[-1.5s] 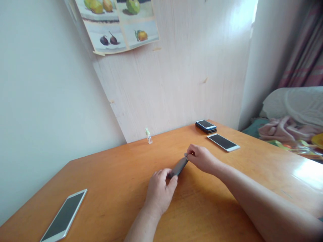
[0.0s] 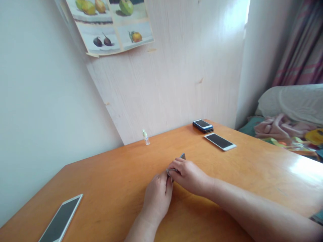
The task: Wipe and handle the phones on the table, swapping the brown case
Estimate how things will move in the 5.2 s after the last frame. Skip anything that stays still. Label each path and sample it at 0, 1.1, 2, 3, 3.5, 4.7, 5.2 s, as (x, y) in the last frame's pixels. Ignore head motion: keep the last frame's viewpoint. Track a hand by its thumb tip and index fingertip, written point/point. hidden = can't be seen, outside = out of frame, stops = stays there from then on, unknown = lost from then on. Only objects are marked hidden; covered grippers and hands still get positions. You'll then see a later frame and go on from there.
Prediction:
black smartphone: (177, 169) (174, 171) (172, 170) (173, 176) (175, 175) (177, 170) (175, 173)
small crumpled wipe: (169, 172) (174, 162) (179, 157) (179, 163) (182, 161) hidden (174, 183)
left hand: (170, 178)/(173, 179) (169, 177)/(172, 174) (173, 182)/(164, 170) (179, 191)/(168, 184) (175, 190)/(165, 171) (176, 190)/(163, 166) (177, 190)/(165, 167)
right hand: (173, 171)/(171, 174) (177, 162)/(174, 163) (180, 156)/(179, 158) (182, 161)/(180, 161) (182, 160)/(182, 163) (172, 181)/(172, 183) (178, 181)/(178, 182)

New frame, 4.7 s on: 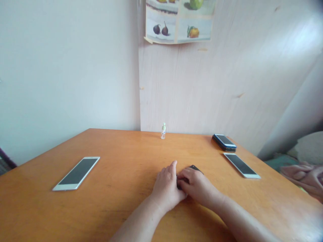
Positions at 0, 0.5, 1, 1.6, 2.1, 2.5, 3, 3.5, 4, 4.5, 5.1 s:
black smartphone: (189, 172) (187, 174) (187, 176) (187, 177) (187, 176) (186, 174) (183, 179) (184, 180) (185, 178) (186, 175) (189, 176)
small crumpled wipe: hidden (182, 183) (187, 186) (193, 177) (194, 173) (185, 178) (183, 172) (183, 172) (181, 175) (186, 180) (201, 172)
right hand: (182, 180)/(180, 182) (187, 183)/(187, 184) (194, 189)/(193, 188) (198, 179)/(199, 181) (197, 174)/(199, 176) (189, 179)/(190, 181) (188, 173)/(187, 175) (186, 172)/(187, 174) (187, 177)/(186, 179) (191, 181)/(192, 183) (204, 173)/(207, 176)

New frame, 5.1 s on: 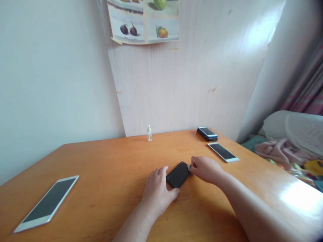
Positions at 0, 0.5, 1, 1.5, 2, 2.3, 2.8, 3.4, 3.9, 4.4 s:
black smartphone: (178, 175) (178, 174) (178, 174) (178, 174) (174, 170) (174, 170) (202, 150) (226, 148) (222, 149) (221, 150)
left hand: (175, 189)/(168, 168) (174, 188)/(169, 170) (174, 190)/(169, 172) (173, 184)/(168, 169) (172, 175)/(169, 175) (174, 179)/(170, 175) (173, 177)/(168, 171) (172, 177)/(169, 174) stops
right hand: (192, 168)/(195, 170) (189, 169)/(190, 170) (192, 168)/(193, 170) (193, 158)/(192, 157) (185, 163)/(181, 158) (178, 164)/(181, 154) (201, 142)/(198, 138) (223, 140)/(222, 142) (222, 143)/(223, 146) (224, 142)/(222, 146)

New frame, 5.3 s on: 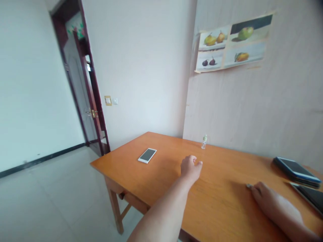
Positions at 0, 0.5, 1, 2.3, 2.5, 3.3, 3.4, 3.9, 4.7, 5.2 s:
white smartphone: (147, 155) (152, 153) (153, 153) (214, 178) (216, 180) (220, 183) (222, 180) (226, 181) (223, 182) (224, 183)
small crumpled wipe: (249, 187) (249, 187) (249, 187) (257, 184) (249, 181) (220, 175) (210, 181) hidden hidden hidden
left hand: (201, 162)/(196, 160) (154, 160)/(148, 153) (154, 157)/(145, 154) (215, 188)/(209, 168) (213, 188)/(206, 167) (213, 188)/(207, 168) (212, 186)/(207, 168) (212, 185)/(207, 168) (213, 188)/(207, 166) (214, 188)/(208, 167)

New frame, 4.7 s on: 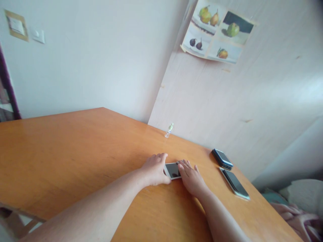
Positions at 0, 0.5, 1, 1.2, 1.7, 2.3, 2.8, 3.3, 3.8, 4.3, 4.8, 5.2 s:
small crumpled wipe: hidden hidden hidden (166, 171) (172, 173) (190, 174) (175, 177) (181, 174) (181, 173) (179, 172) (173, 177) (188, 175)
left hand: (170, 181)/(168, 157) (170, 180)/(168, 158) (170, 180)/(168, 158) (171, 180)/(168, 158) (171, 182)/(169, 161) (171, 182)/(168, 161) (171, 182)/(169, 161) (170, 181)/(169, 163) (171, 182)/(168, 164) (170, 182)/(169, 164) (170, 181)/(169, 162) (170, 182)/(169, 161)
right hand: (179, 166)/(177, 162) (177, 168)/(175, 164) (176, 170)/(173, 164) (172, 176)/(166, 169) (181, 183)/(171, 171) (192, 173)/(190, 174) (178, 178)/(172, 179) (184, 175)/(181, 176) (182, 175)/(181, 176) (183, 174)/(179, 174) (178, 175)/(172, 176) (182, 171)/(177, 169)

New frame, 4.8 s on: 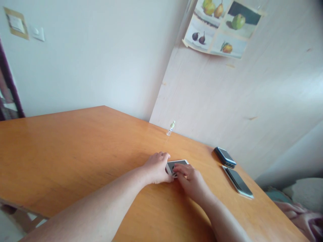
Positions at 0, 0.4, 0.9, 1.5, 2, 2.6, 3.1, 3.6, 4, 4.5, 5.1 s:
small crumpled wipe: (175, 175) (190, 173) (175, 167) (174, 163) (173, 165) (183, 162) (184, 162) (187, 166) (188, 170) (179, 171) (181, 175)
left hand: (172, 179)/(170, 160) (172, 180)/(171, 159) (173, 179)/(171, 156) (172, 176)/(170, 154) (172, 177)/(170, 154) (173, 179)/(171, 154) (173, 179)/(171, 153) (173, 180)/(171, 155) (173, 181)/(171, 157) stops
right hand: (180, 173)/(173, 173) (184, 168)/(179, 166) (177, 169)/(172, 164) (171, 172)/(164, 166) (174, 174)/(165, 170) (181, 167)/(176, 164) (182, 165)/(179, 162) (185, 172)/(181, 170) (188, 176)/(183, 176) (187, 175)/(180, 175) (178, 172)/(176, 176)

